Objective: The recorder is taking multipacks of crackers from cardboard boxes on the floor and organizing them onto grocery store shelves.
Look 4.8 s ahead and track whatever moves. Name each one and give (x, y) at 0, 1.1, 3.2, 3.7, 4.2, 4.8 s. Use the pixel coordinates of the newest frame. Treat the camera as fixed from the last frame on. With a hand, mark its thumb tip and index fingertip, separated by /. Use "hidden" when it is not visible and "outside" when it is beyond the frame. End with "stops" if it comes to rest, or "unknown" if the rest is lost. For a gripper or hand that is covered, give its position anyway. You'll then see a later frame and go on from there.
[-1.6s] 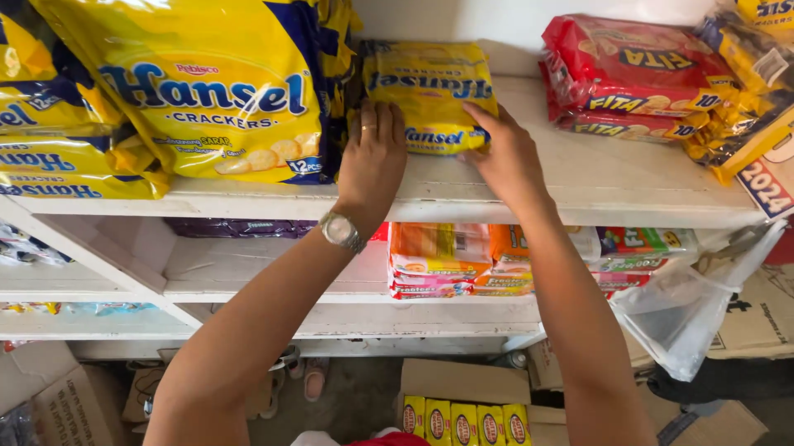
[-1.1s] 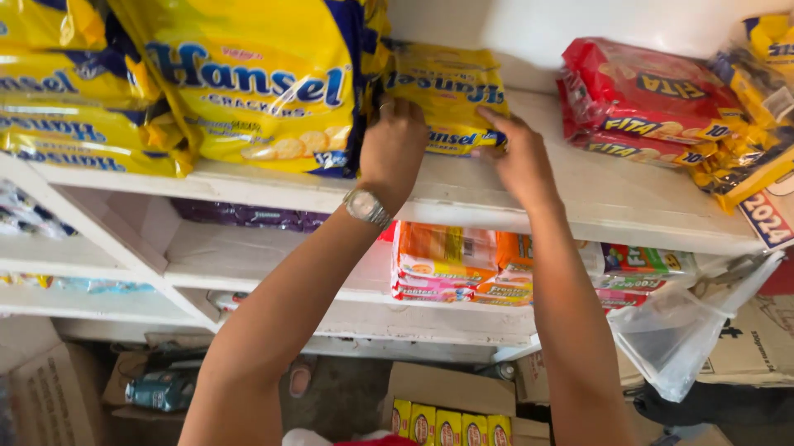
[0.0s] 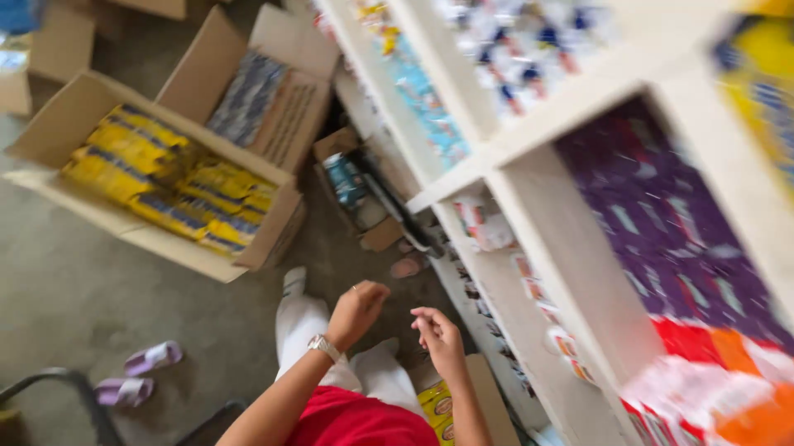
left hand: (384, 299)/(388, 295) (233, 229)/(231, 229) outside outside outside outside
right hand: (427, 318)/(420, 310) (241, 217)/(239, 213) unknown

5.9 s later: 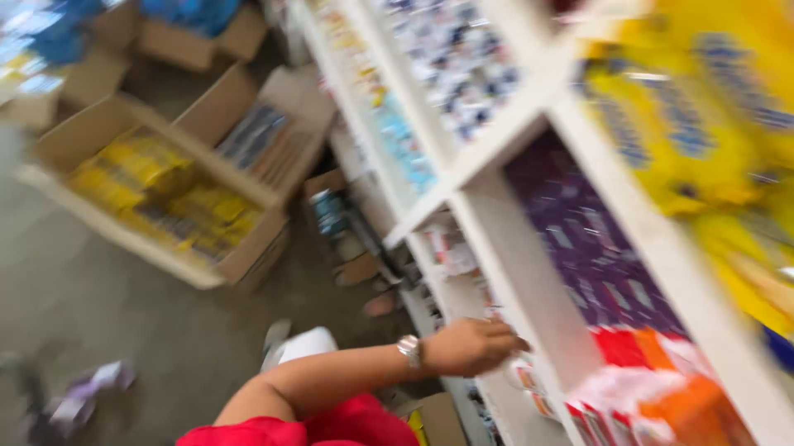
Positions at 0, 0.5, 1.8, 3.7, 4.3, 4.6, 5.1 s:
yellow Hansel crackers multipack: hidden hidden (188, 259) (507, 414) outside outside outside
left hand: (508, 360)/(528, 352) (233, 256)/(235, 253) (200, 268)/(198, 266) (434, 436)/(483, 390) outside outside outside
right hand: (614, 421)/(644, 416) (279, 239)/(274, 236) (225, 274)/(229, 262) outside outside outside outside

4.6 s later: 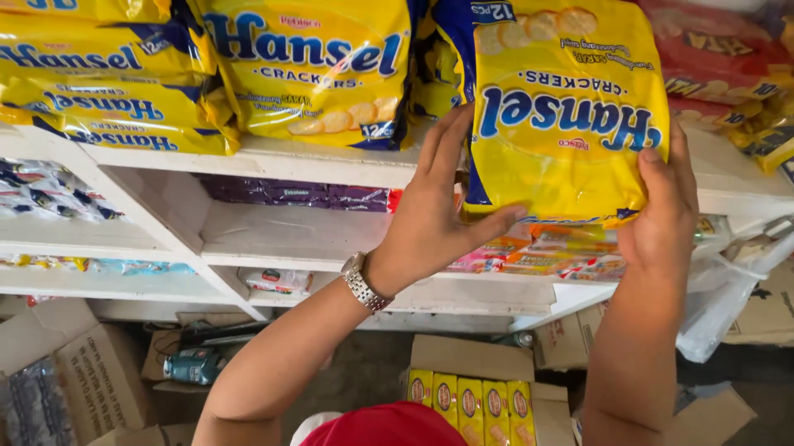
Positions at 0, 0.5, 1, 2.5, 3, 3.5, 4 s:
yellow Hansel crackers multipack: (561, 111) (595, 68) outside (527, 4) stops
left hand: (516, 211)/(470, 109) (544, 166)/(503, 53) (512, 20)/outside (458, 89)/(486, 15) (471, 78)/(481, 9) (300, 350)/(299, 337) outside
right hand: (647, 152)/(654, 103) (677, 101)/(686, 55) outside (523, 115)/outside (535, 110)/(581, 13) (363, 372)/(357, 361) outside

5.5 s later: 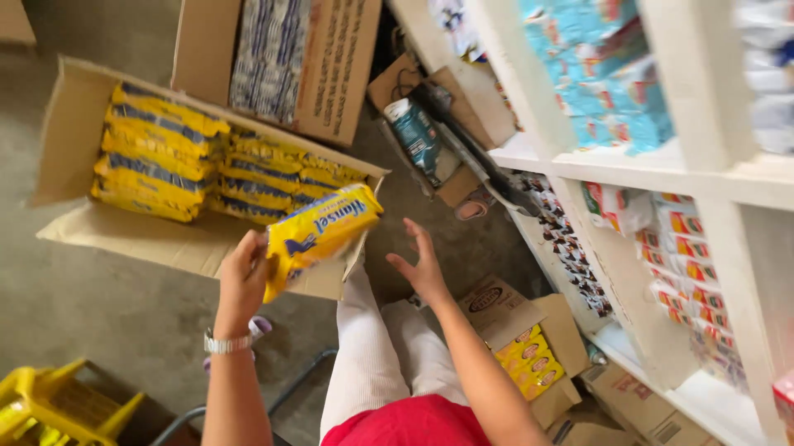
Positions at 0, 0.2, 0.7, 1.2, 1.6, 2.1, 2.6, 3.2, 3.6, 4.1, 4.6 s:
yellow Hansel crackers multipack: (320, 235) (390, 268) (730, 435) outside outside outside outside outside outside outside outside
left hand: (279, 249)/(278, 243) (319, 244)/(328, 234) outside/(697, 371) outside outside outside outside outside outside outside outside
right hand: (391, 259)/(404, 224) (460, 285)/(453, 226) (638, 416)/(646, 374) outside outside outside outside outside outside outside outside

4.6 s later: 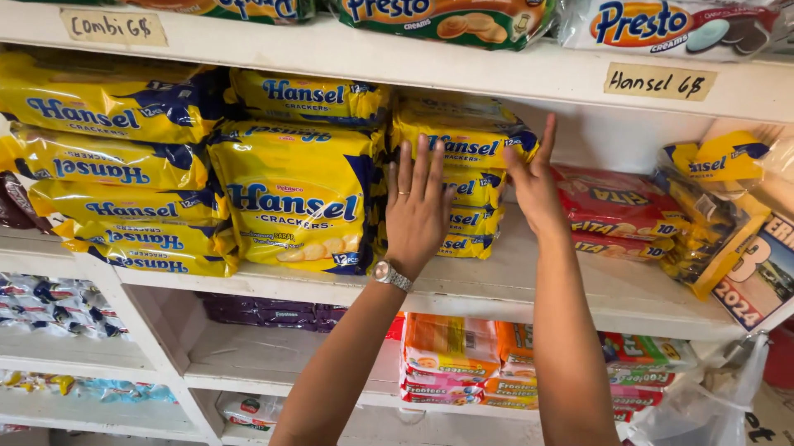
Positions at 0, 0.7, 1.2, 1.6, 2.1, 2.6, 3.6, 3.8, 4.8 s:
yellow Hansel crackers multipack: (463, 130) (460, 135) (461, 140) (466, 146) stops
pair of red Fita cracker multipacks: (614, 213) (614, 213) (614, 213) (614, 213) (614, 213) (614, 213) (596, 213) (607, 213) (647, 202)
left hand: (442, 181)/(423, 139) (450, 197)/(433, 150) (452, 222)/(437, 174) (368, 383)/(374, 365) outside (561, 281)/(570, 262) (561, 198)/(554, 204) (548, 196)/(564, 203) (630, 255)/(603, 186)
right hand: (501, 157)/(541, 121) (468, 178)/(523, 137) (464, 218)/(515, 164) (458, 378)/(453, 365) (450, 426)/(445, 411) (591, 248)/(608, 212) (659, 236)/(661, 232) (634, 246)/(696, 234) (672, 243)/(681, 238)

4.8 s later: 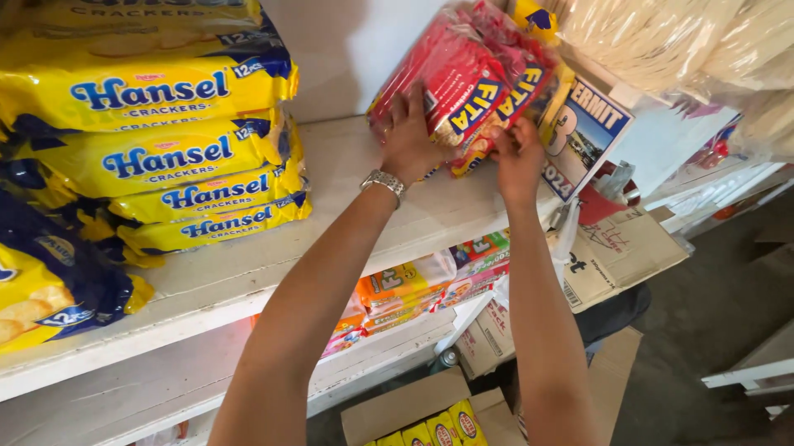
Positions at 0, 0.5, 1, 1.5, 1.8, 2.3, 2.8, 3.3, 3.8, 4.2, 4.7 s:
pair of red Fita cracker multipacks: (465, 87) (490, 79) (483, 77) (480, 78) (483, 79) (434, 100) hidden hidden hidden hidden hidden
left hand: (461, 153)/(417, 75) (485, 144)/(444, 74) (479, 135)/(431, 63) (481, 146)/(429, 71) (473, 135)/(429, 75) (387, 325)/(368, 281) outside outside outside outside outside
right hand: (496, 127)/(503, 118) (518, 130)/(522, 132) (495, 129)/(507, 134) (498, 132)/(509, 137) (501, 133)/(514, 136) (466, 246)/(478, 226) outside outside outside outside outside

